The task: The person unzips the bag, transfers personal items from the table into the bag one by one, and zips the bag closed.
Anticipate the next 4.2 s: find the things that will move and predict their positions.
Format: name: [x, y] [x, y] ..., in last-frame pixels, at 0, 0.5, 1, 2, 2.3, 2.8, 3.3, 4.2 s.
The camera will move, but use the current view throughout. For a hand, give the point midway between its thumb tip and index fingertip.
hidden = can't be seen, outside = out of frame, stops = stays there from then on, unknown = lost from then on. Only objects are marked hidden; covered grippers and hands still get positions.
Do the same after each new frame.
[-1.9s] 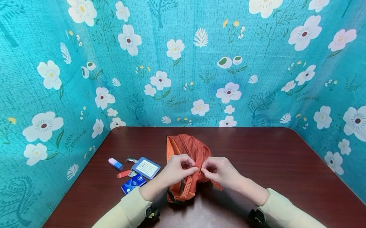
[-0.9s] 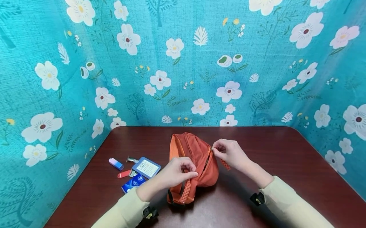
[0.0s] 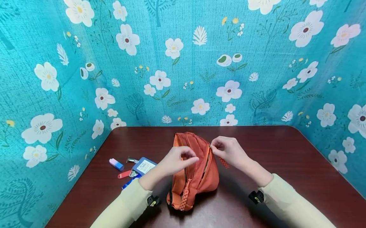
left hand: [201, 161] [209, 158] [207, 160] [208, 168] [205, 163] [203, 162] [202, 164] [196, 158]
right hand: [215, 148] [213, 148] [212, 148] [213, 132] [214, 133] [214, 156] [217, 160] [217, 157]

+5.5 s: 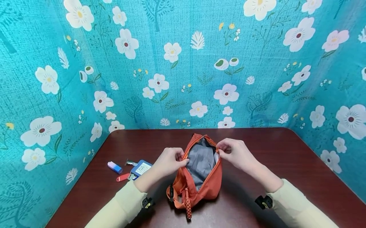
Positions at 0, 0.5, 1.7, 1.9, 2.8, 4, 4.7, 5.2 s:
blue ID card holder with clip: [142, 168] [142, 168] [142, 168] [142, 168] [150, 170] [150, 167] [156, 156] [166, 144]
left hand: [189, 162] [191, 163] [183, 159] [172, 159] [154, 170] [155, 165] [158, 153] [169, 138]

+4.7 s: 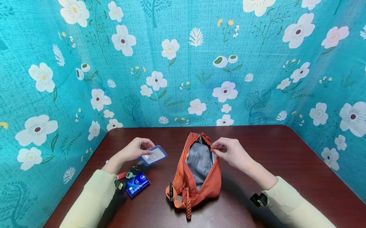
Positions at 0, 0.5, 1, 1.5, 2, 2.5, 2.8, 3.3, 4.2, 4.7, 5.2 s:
blue ID card holder with clip: [154, 155] [164, 144] [187, 142] [195, 141] [196, 151] [203, 160] [203, 159] [203, 163] stops
left hand: [156, 151] [167, 136] [189, 128] [196, 130] [197, 140] [204, 148] [203, 149] [203, 151] [189, 151] [167, 157] [147, 173]

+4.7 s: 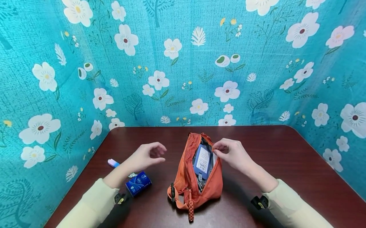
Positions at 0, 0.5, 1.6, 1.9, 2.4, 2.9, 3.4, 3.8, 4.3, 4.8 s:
blue tissue pack: [138, 184] [138, 184] [141, 182] [141, 180] [154, 168] [170, 158] [186, 152] [197, 155] [202, 160] [205, 164]
left hand: [168, 157] [149, 173] [147, 180] [148, 178] [158, 166] [173, 157] [188, 150] [199, 152] [204, 156] [203, 161]

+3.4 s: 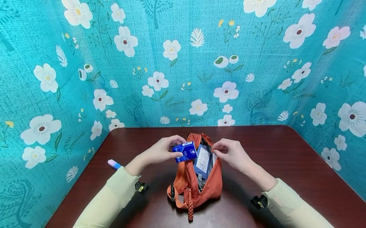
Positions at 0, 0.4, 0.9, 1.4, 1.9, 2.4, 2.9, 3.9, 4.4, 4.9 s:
blue tissue pack: [185, 152] [196, 155] [201, 160] [204, 164] stops
left hand: [188, 150] [199, 152] [204, 156] [202, 161] [202, 162] [184, 162] [165, 169] [133, 174] stops

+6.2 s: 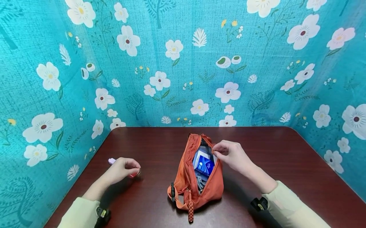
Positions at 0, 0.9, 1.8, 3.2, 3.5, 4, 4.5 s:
key with red tag: [136, 173] [170, 160] [199, 149] [202, 157] stops
left hand: [143, 170] [175, 157] [203, 145] [199, 154] [182, 154] [148, 154] [127, 156]

